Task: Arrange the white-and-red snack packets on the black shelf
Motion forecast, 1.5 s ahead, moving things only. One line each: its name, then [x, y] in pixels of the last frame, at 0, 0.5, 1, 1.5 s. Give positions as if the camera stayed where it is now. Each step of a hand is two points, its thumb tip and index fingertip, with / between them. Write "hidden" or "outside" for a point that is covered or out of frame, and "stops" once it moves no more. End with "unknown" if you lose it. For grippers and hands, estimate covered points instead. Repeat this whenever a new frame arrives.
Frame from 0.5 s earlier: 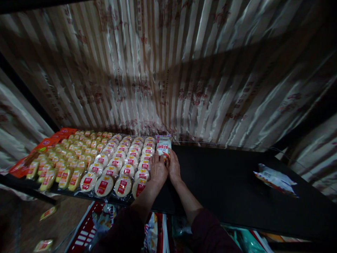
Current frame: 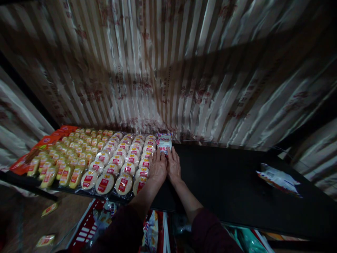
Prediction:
left hand: [164, 160]/[163, 153] [165, 160]/[164, 154] [165, 160]/[164, 153] [169, 175]/[170, 167]
right hand: [166, 158]/[167, 148] [167, 158]/[170, 149] [168, 159]/[170, 150] [171, 173]/[170, 162]

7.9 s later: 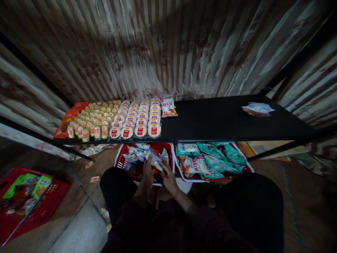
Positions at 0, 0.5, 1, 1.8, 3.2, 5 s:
right hand: [161, 172]/[158, 162] [161, 172]/[158, 164] [163, 165]/[164, 157] [167, 164]/[169, 161] [167, 162]/[168, 157] [161, 161]/[165, 158]

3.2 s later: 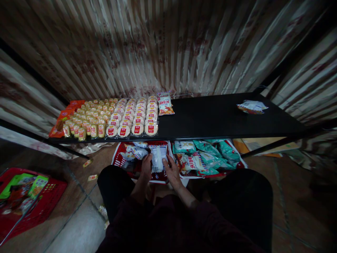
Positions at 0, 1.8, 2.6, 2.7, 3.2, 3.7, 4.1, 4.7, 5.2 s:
white-and-red snack packet: [158, 158] [155, 158] [155, 157] [155, 158] [155, 157] [158, 155] [159, 148] [162, 149] [167, 144]
left hand: [154, 153]/[155, 154] [154, 155]/[154, 156] [155, 154]/[155, 156] [155, 154]/[155, 156] [154, 154]/[154, 156] [157, 155]/[158, 151] [160, 151]/[157, 143] [158, 149]/[158, 141] [162, 150]/[161, 141]
right hand: [164, 159]/[165, 154] [159, 158]/[162, 156] [159, 159]/[159, 157] [159, 159]/[159, 157] [159, 159]/[159, 157] [163, 159]/[164, 155] [166, 153]/[166, 146] [167, 152]/[166, 143] [168, 150]/[169, 142]

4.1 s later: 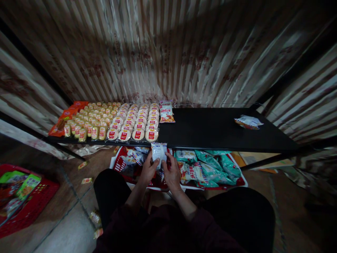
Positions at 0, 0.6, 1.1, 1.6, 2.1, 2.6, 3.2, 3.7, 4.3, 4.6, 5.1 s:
white-and-red snack packet: [159, 155] [161, 156] [166, 152] [171, 146] [172, 141] [173, 132] [172, 122] [170, 118] [169, 118] [169, 118] [168, 121]
left hand: [159, 158]/[156, 149] [158, 156]/[158, 148] [162, 157]/[161, 148] [166, 150]/[164, 145] [170, 139]/[169, 141] [172, 131]/[171, 132] [168, 121]/[167, 120] [169, 123]/[166, 115] [169, 126]/[168, 117] [170, 125]/[169, 117] [178, 140]/[179, 132]
right hand: [165, 161]/[165, 153] [166, 160]/[165, 151] [168, 158]/[169, 150] [178, 149]/[176, 142] [179, 141]/[176, 137] [178, 130]/[176, 129] [175, 119]/[173, 119] [173, 116]/[172, 117] [172, 117]/[173, 116] [174, 118]/[175, 116] [180, 132]/[177, 126]

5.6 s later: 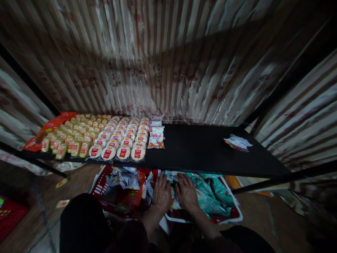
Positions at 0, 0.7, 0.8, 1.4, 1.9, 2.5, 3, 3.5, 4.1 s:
red basket of teal packets: [201, 197] [201, 197] [201, 197] [201, 197] [201, 197] [199, 196] [198, 197] [194, 199] [184, 194]
red basket of mixed snack packets: [124, 191] [124, 191] [124, 191] [124, 191] [124, 191] [124, 191] [125, 192] [122, 192] [111, 191]
left hand: [171, 190]/[171, 181] [164, 192]/[167, 178] [164, 192]/[166, 178] [164, 195]/[166, 178] [162, 194]/[166, 180] [163, 195]/[165, 178] [162, 196]/[165, 179] [159, 194]/[163, 179] [148, 193]/[153, 177]
right hand: [177, 185]/[175, 178] [171, 187]/[174, 174] [171, 187]/[174, 174] [171, 188]/[174, 174] [169, 189]/[174, 176] [170, 189]/[174, 176] [171, 190]/[173, 176] [170, 192]/[172, 176] [159, 190]/[160, 173]

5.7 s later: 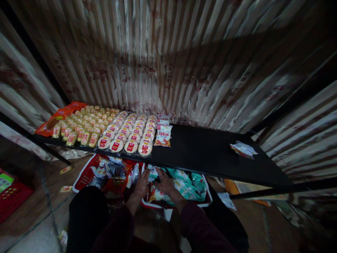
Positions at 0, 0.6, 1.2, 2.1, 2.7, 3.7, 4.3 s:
red basket of teal packets: [176, 186] [173, 185] [173, 194] [174, 191] [172, 188] [174, 189] [175, 189]
right hand: [156, 182]/[156, 167] [154, 181]/[154, 166] [155, 189]/[156, 173] [154, 185]/[155, 169] stops

